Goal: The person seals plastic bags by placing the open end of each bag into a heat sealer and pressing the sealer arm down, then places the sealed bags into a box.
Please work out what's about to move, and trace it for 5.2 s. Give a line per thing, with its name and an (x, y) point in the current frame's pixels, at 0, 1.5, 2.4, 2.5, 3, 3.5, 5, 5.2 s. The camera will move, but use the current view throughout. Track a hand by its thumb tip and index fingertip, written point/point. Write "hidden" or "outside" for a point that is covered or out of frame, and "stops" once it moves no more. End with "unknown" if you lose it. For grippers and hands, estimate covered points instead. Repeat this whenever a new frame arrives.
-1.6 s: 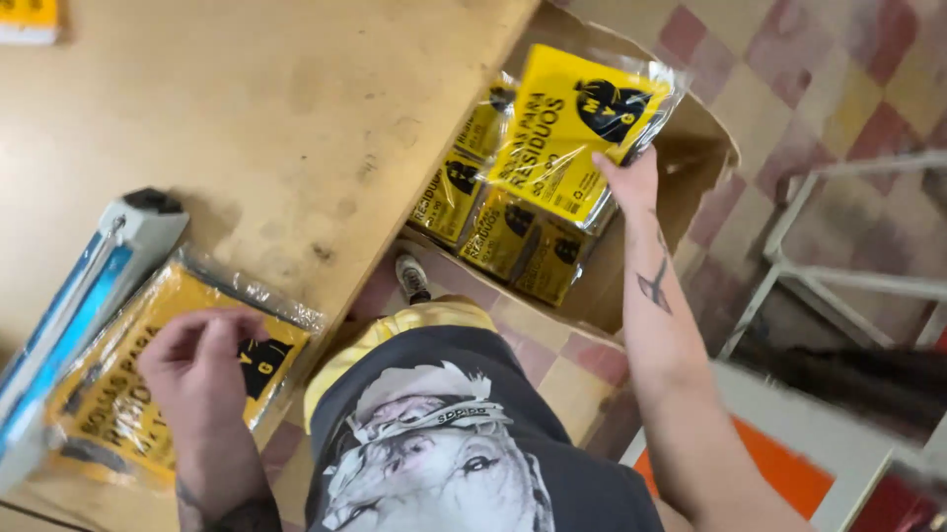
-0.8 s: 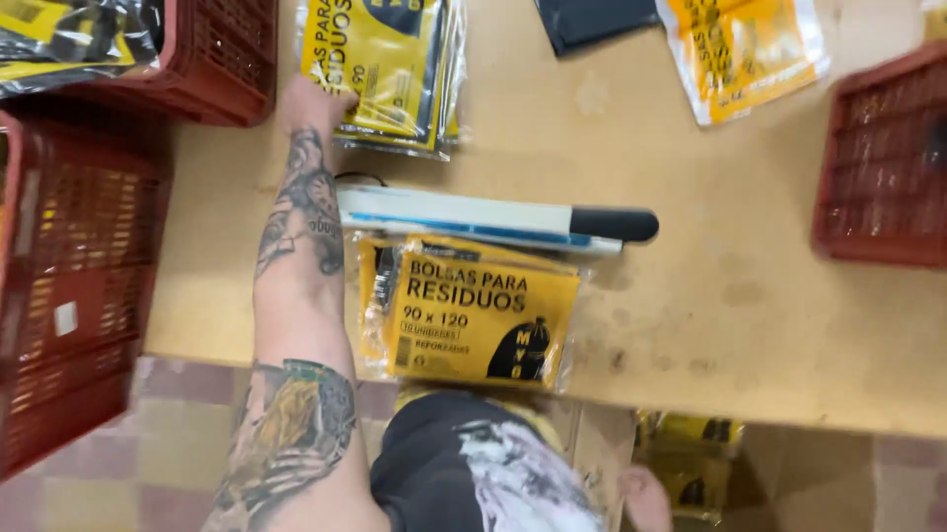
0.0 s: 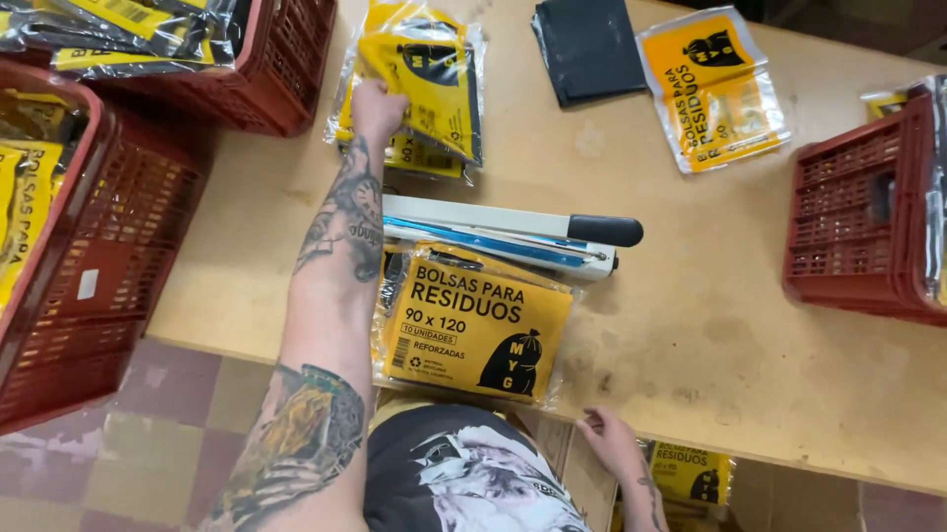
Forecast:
white heat sealer arm with black handle: (496, 220) (496, 220) (462, 221) (461, 223) (462, 216) (490, 209) stops
yellow 60x90 trash bag packet: (419, 81) (464, 300) (456, 289) (455, 288) (468, 303) (584, 410) hidden hidden
yellow 60x90 trash bag packet: hidden (415, 130) (415, 130) (415, 130) (415, 130) (415, 130) (413, 98) (418, 116)
left hand: (405, 101)/(403, 98) (447, 275)/(440, 266) (433, 264)/(429, 269) (431, 262)/(428, 269) (451, 268)/(434, 269) (566, 421)/(580, 396) (403, 122)/(371, 119) (403, 129)/(382, 122)
right hand: (576, 425)/(583, 414) (643, 236)/(631, 233) (555, 242)/(566, 237) (555, 241)/(566, 237) (564, 232)/(575, 229) (581, 445)/(600, 424) (576, 513)/(571, 511) (546, 481)/(546, 481)

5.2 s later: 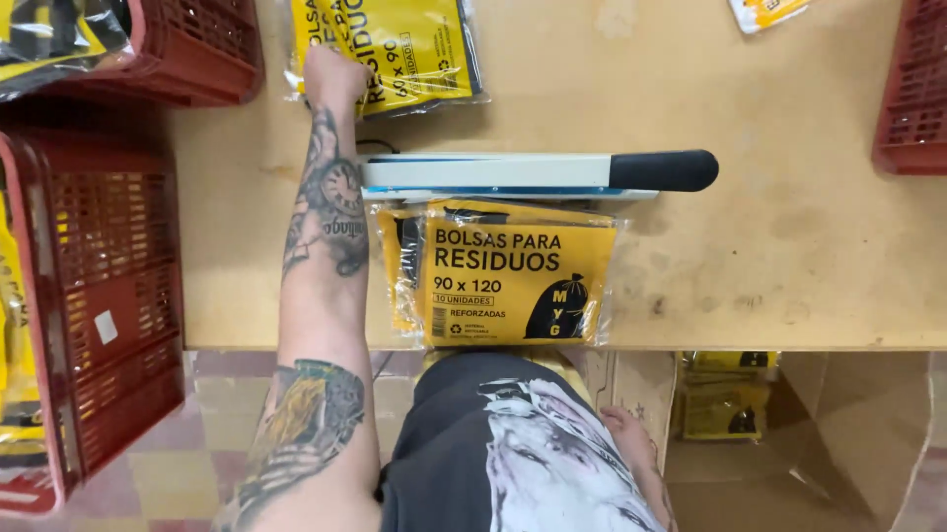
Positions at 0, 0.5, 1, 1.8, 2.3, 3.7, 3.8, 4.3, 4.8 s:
white heat sealer arm with black handle: (525, 171) (525, 171) (525, 171) (525, 171) (525, 171) (470, 171) (469, 171) (510, 163) (510, 163)
yellow 60x90 trash bag packet: (392, 49) (402, 40) (457, 16) (520, 343) (505, 278) (489, 255) (490, 257) (551, 296) outside
left hand: (378, 68)/(351, 63) (366, 65)/(371, 68) (428, 7)/(430, 17) (451, 323)/(451, 327) (484, 242)/(457, 220) (469, 232)/(459, 219) (474, 230)/(460, 217) (531, 284)/(530, 259) (604, 308)/(608, 298)
right hand: (603, 413)/(602, 409) (647, 400)/(648, 389) (639, 418)/(636, 404) (558, 332)/(566, 310) (580, 217)/(573, 217) (593, 169)/(597, 163) (591, 168)/(596, 161) (689, 285)/(701, 262) outside

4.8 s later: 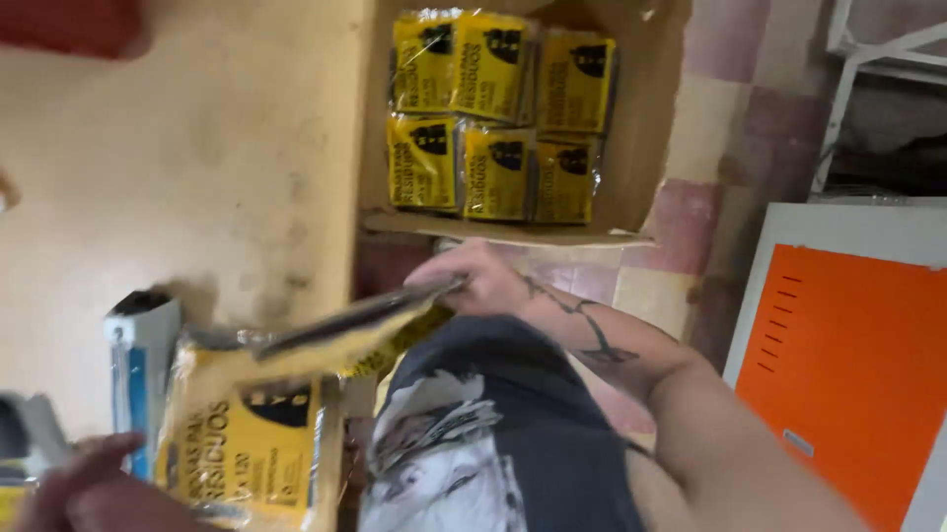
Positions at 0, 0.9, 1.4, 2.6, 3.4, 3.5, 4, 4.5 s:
white heat sealer arm with black handle: (30, 443) (30, 443) (30, 443) (30, 443) outside (53, 511) (105, 478) (100, 479)
yellow 60x90 trash bag packet: outside outside outside (239, 465) (176, 467) (181, 464) (185, 453) (175, 467)
left hand: (100, 479)/(128, 443) outside outside outside/(213, 524) (130, 499)/(134, 490) (129, 500)/(134, 487) (139, 491)/(169, 469) (136, 501)/(161, 495)
right hand: (425, 291)/(409, 283) (454, 311)/(459, 308) (467, 281)/(473, 267) (224, 422)/(223, 413) outside (27, 405)/(54, 366) (105, 358)/(110, 341) (111, 350)/(114, 336)

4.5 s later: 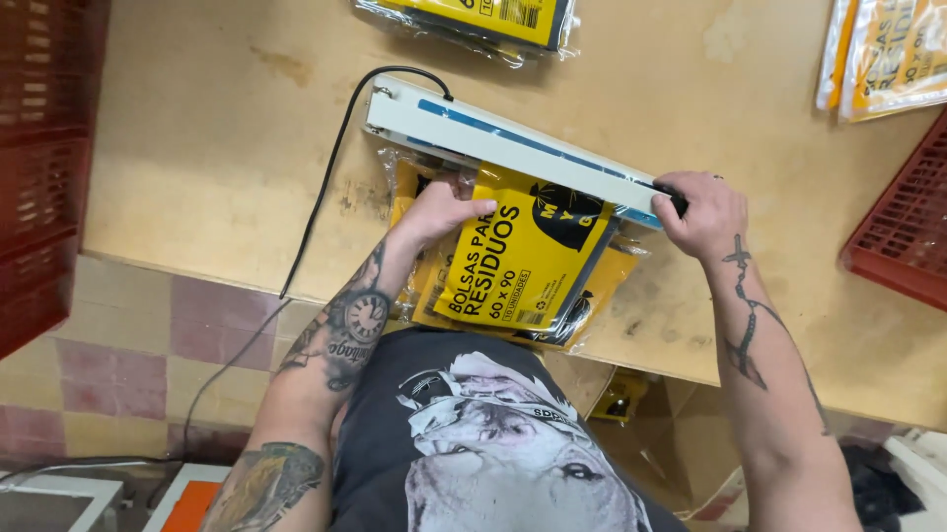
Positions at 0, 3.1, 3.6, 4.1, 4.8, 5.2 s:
white heat sealer arm with black handle: (525, 148) (620, 221) stops
yellow 60x90 trash bag packet: (473, 15) (473, 15) outside (600, 264) (532, 322) (531, 275)
right hand: (652, 199)/(654, 187) (540, 376)/(536, 366) (554, 397)/(555, 384) (572, 373)/(567, 344) (600, 284)/(598, 279) (675, 251)/(665, 252)

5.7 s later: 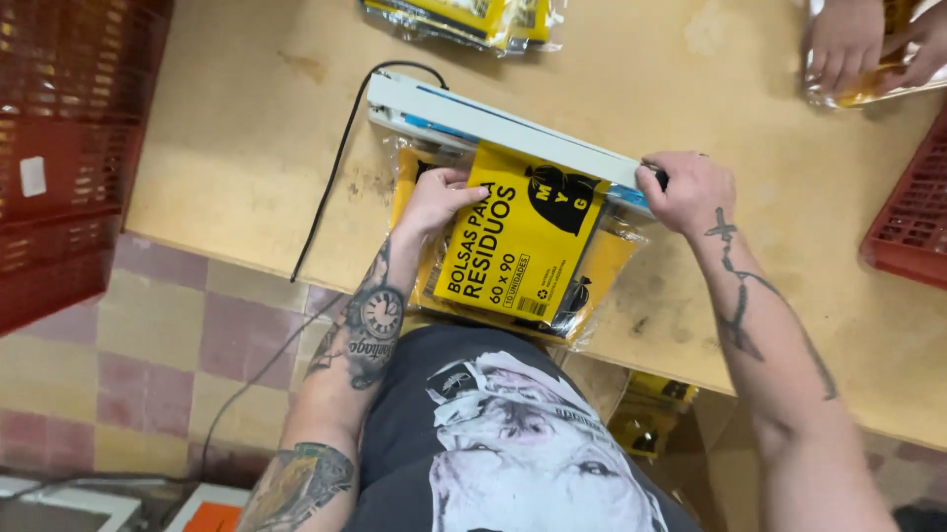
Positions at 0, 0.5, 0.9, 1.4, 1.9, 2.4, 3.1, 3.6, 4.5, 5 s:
white heat sealer arm with black handle: (518, 133) (517, 130) (520, 134) (600, 150) stops
yellow 60x90 trash bag packet: (518, 236) (515, 226) (517, 230) (565, 274) (690, 489) hidden hidden hidden hidden hidden
left hand: (484, 194)/(471, 178) (488, 201)/(483, 188) (501, 207)/(484, 193) (532, 263)/(538, 247) (675, 458)/(693, 428) (603, 400)/(608, 392) (396, 231)/(383, 254) (378, 212)/(373, 245) (383, 210)/(378, 241) (385, 209)/(383, 240)
right hand: (634, 169)/(640, 164) (643, 169)/(642, 164) (647, 167)/(648, 168) (696, 299)/(711, 284) (685, 513)/(700, 515) (660, 442)/(660, 441) (600, 347)/(658, 314) (598, 343)/(658, 304) (601, 357)/(656, 323) (602, 343)/(663, 320)

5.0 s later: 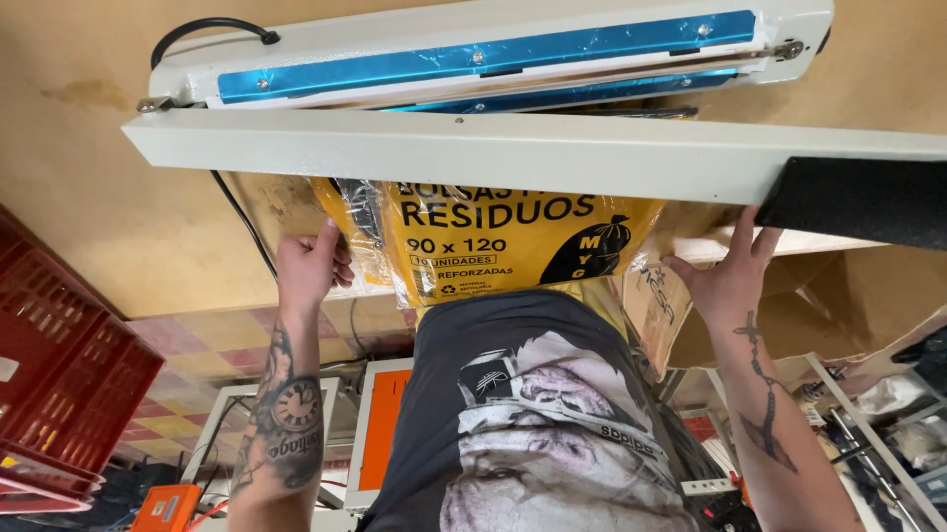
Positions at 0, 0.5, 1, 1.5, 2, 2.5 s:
left hand: (334, 221)/(350, 260) (334, 221)/(350, 260) (310, 368)/(302, 287) (559, 374)/(564, 286) (337, 258)/(318, 246) (329, 249)/(290, 222)
right hand: (666, 258)/(755, 206) (663, 260)/(751, 204) outside (794, 324)/(814, 269) (685, 279)/(768, 208) (679, 271)/(768, 191)

